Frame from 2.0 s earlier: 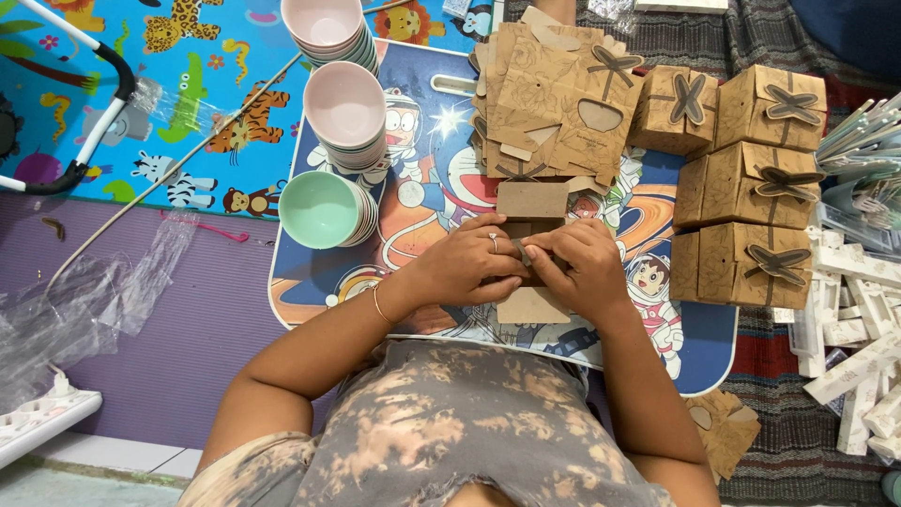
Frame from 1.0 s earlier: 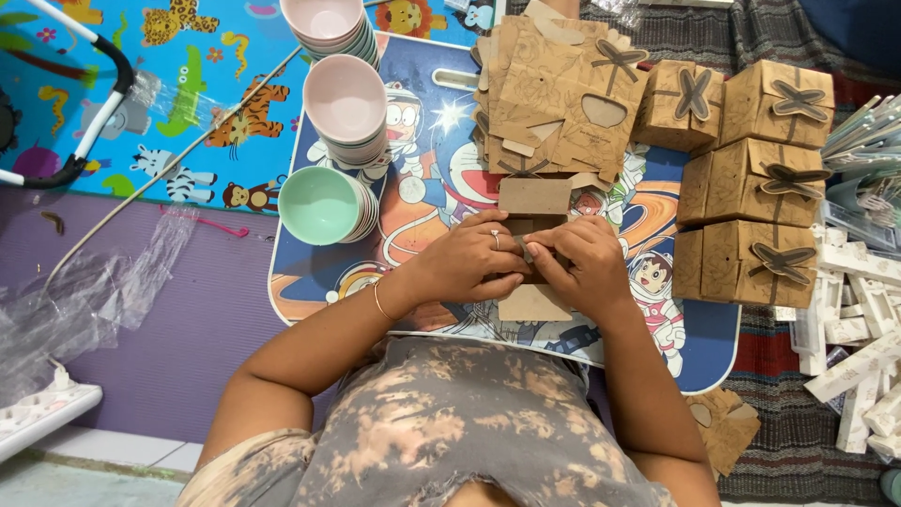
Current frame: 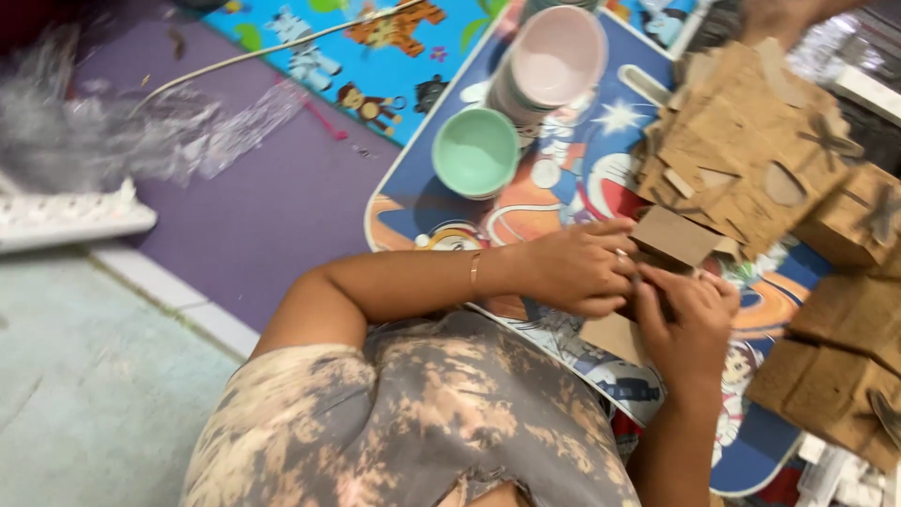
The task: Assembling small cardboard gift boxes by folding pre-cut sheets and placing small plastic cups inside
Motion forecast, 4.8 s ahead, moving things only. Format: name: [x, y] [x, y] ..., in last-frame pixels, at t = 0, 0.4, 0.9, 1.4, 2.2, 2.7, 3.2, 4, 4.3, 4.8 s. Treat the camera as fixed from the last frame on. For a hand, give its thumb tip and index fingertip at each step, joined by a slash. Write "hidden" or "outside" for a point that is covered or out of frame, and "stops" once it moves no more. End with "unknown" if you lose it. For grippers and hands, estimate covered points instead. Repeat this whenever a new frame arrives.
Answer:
brown cardboard gift box: [648, 279] [642, 285] [626, 273] [661, 271] [636, 264] [622, 285] [620, 297] [643, 309] stops
left hand: [625, 300]/[618, 287] [622, 291]/[616, 281] [624, 243]/[619, 244] [650, 242]/[657, 222] [618, 266]/[649, 226] [628, 247]/[628, 233] [638, 256]/[634, 245] [602, 287]/[618, 291] [600, 291]/[602, 293] [598, 291]/[599, 293]
right hand: [644, 281]/[642, 272] [621, 301]/[629, 289] [634, 265]/[632, 264] [684, 237]/[688, 232] [612, 273]/[620, 272] [655, 259]/[660, 254] [660, 264]/[661, 266] [677, 272]/[676, 266] stops

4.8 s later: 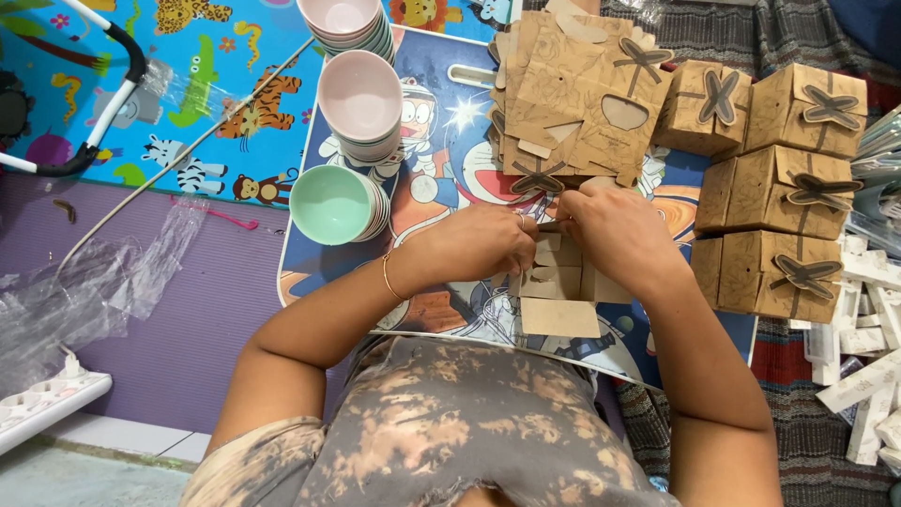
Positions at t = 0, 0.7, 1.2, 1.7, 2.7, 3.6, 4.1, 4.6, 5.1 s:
left hand: [514, 270]/[515, 272] [516, 270]/[516, 270] [514, 271]/[515, 271] [515, 272]/[515, 270] [516, 272]/[515, 270] [518, 270]/[524, 268] [537, 317]/[554, 249] [533, 317]/[542, 263] [525, 303]/[533, 246]
right hand: [575, 226]/[572, 220] [574, 222]/[573, 219] [575, 222]/[571, 220] [573, 223]/[571, 219] [572, 222]/[573, 221] [574, 233]/[567, 196] [531, 230]/[534, 215] [378, 155]/[369, 110] [400, 136]/[398, 143]

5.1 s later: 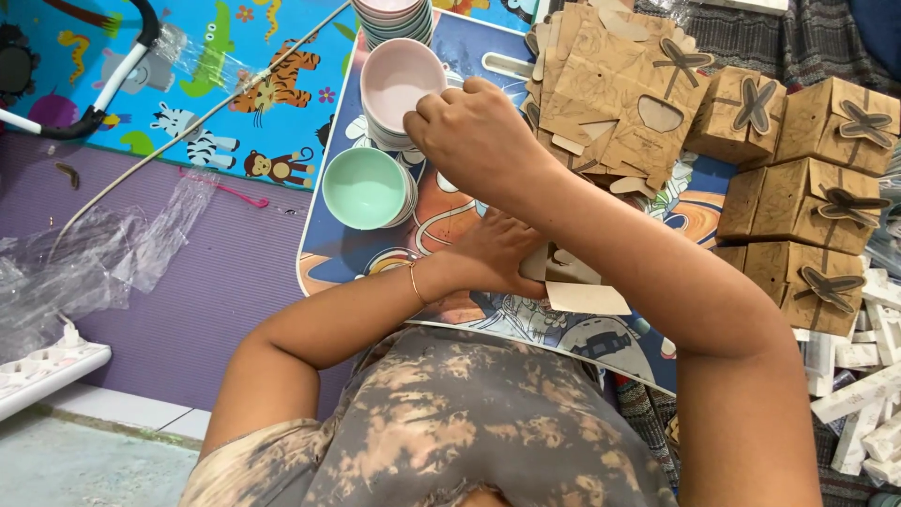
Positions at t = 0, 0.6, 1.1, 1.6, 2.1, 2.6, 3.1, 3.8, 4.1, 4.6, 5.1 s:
brown cardboard gift box: [574, 268] [573, 267] [579, 257] [578, 256] [578, 271] [589, 247] [582, 248] [581, 255] [581, 250] [578, 238] [582, 234]
small pink cup: [403, 85] [408, 86] [560, 130] [599, 210] [564, 226] [658, 216] [620, 234] [627, 233] [601, 254] [593, 248] [580, 237]
left hand: [545, 298]/[555, 242] [542, 292]/[548, 250] [549, 288]/[576, 217] [566, 285]/[569, 188] [566, 269]/[564, 187] [567, 258]/[570, 188] [544, 208]/[548, 169] [543, 238]/[546, 217] [544, 238]/[554, 211] [534, 209]/[543, 188] [538, 201]/[545, 181]
right hand: [434, 121]/[431, 129] [406, 138]/[436, 134] [550, 174]/[568, 166] [593, 252]/[603, 243] [582, 249]/[593, 220] [687, 201]/[701, 182] [648, 206]/[654, 201] [660, 205]/[660, 195] [624, 228]/[629, 219] [617, 223]/[618, 212] [613, 219]/[612, 230]

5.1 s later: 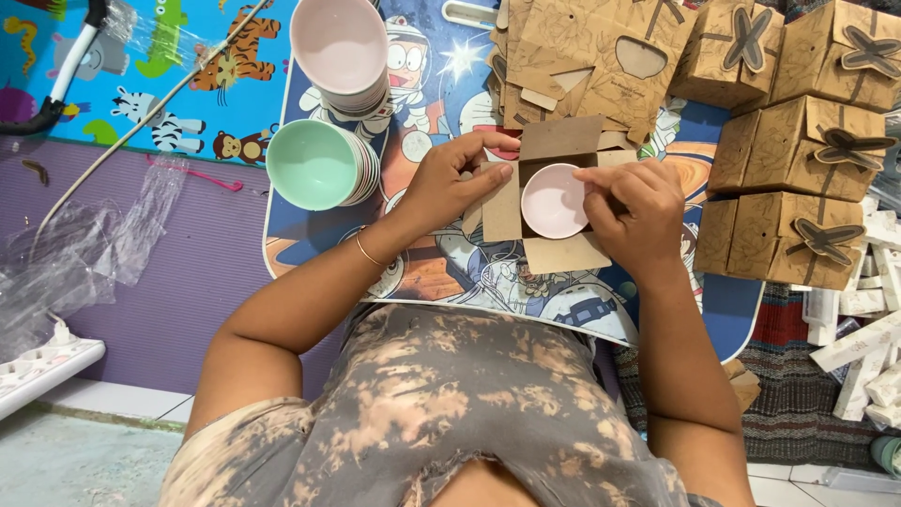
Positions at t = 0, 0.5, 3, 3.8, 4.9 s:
left hand: [508, 165]/[516, 142] [508, 169]/[516, 145] [514, 173]/[523, 161] [516, 174]/[524, 162] [514, 180]/[524, 168]
right hand: [590, 180]/[589, 192] [582, 183]/[577, 179] outside [585, 179]/[583, 170] [585, 182]/[582, 169]

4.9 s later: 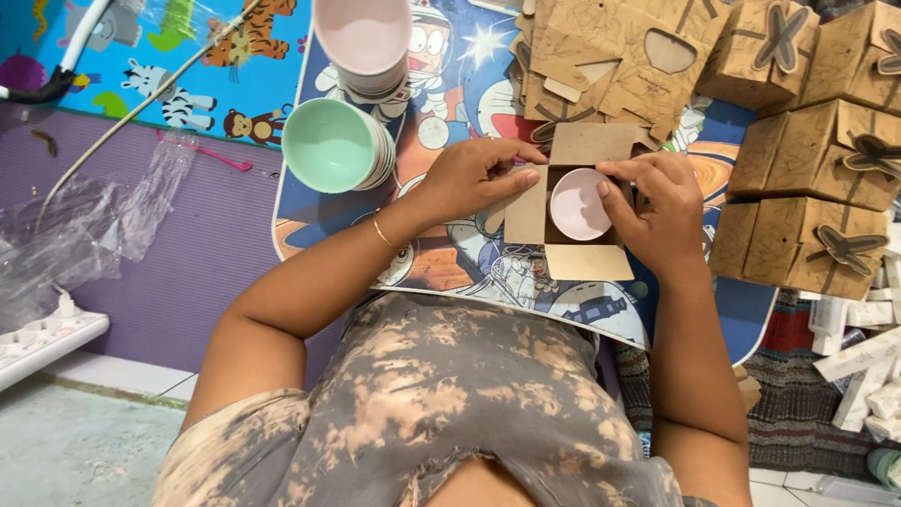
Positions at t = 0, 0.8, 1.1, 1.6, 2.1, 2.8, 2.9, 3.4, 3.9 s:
brown cardboard gift box: [586, 204] [580, 203] [581, 205] [574, 205] [575, 208] [572, 210] stops
small pink cup: [583, 204] [577, 202] [577, 202] [566, 205] [571, 211] [571, 211] [571, 211] [565, 208] [564, 201]
left hand: [532, 173]/[542, 162] [528, 165]/[538, 156] [526, 172]/[538, 149] [529, 175]/[545, 154] [523, 163]/[541, 146] [522, 187]/[543, 179] [540, 250]/[550, 211] [552, 258]/[555, 221] [551, 226]/[563, 139]
right hand: [603, 179]/[601, 166] [633, 167]/[627, 162] [601, 207]/[596, 197] [539, 249]/[545, 219] [661, 159]/[654, 155] [615, 174]/[629, 180] [617, 173]/[630, 180] [613, 174]/[628, 170] [607, 182]/[606, 168]

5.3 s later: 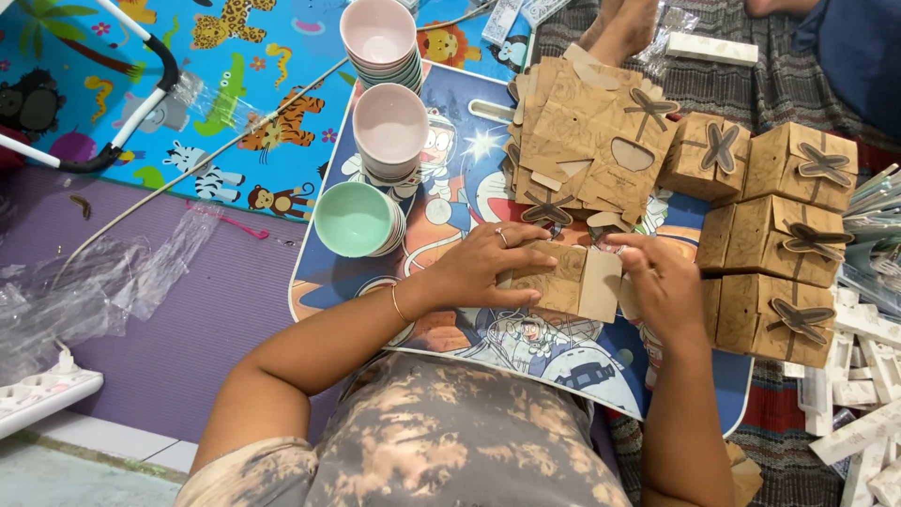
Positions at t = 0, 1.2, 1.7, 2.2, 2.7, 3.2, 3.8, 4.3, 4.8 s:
brown cardboard gift box: [556, 277] [550, 272] [554, 284] [537, 298] [536, 293] [534, 292] [549, 260] [546, 262] [543, 267]
left hand: [539, 297]/[552, 266] [491, 227]/[527, 205] [525, 270]/[542, 247] [531, 275]/[539, 252] [532, 273]/[536, 248] [533, 267]/[537, 245] [537, 266]/[532, 225] [542, 277]/[528, 254] [542, 283]/[542, 269]
right hand: [630, 250]/[613, 244] [570, 259]/[568, 230] [570, 268]/[569, 244] [568, 287]/[577, 278] [580, 273]/[568, 267] [571, 277]/[559, 282] [571, 286]/[584, 228] [566, 275]/[565, 258] [566, 275]/[557, 267]

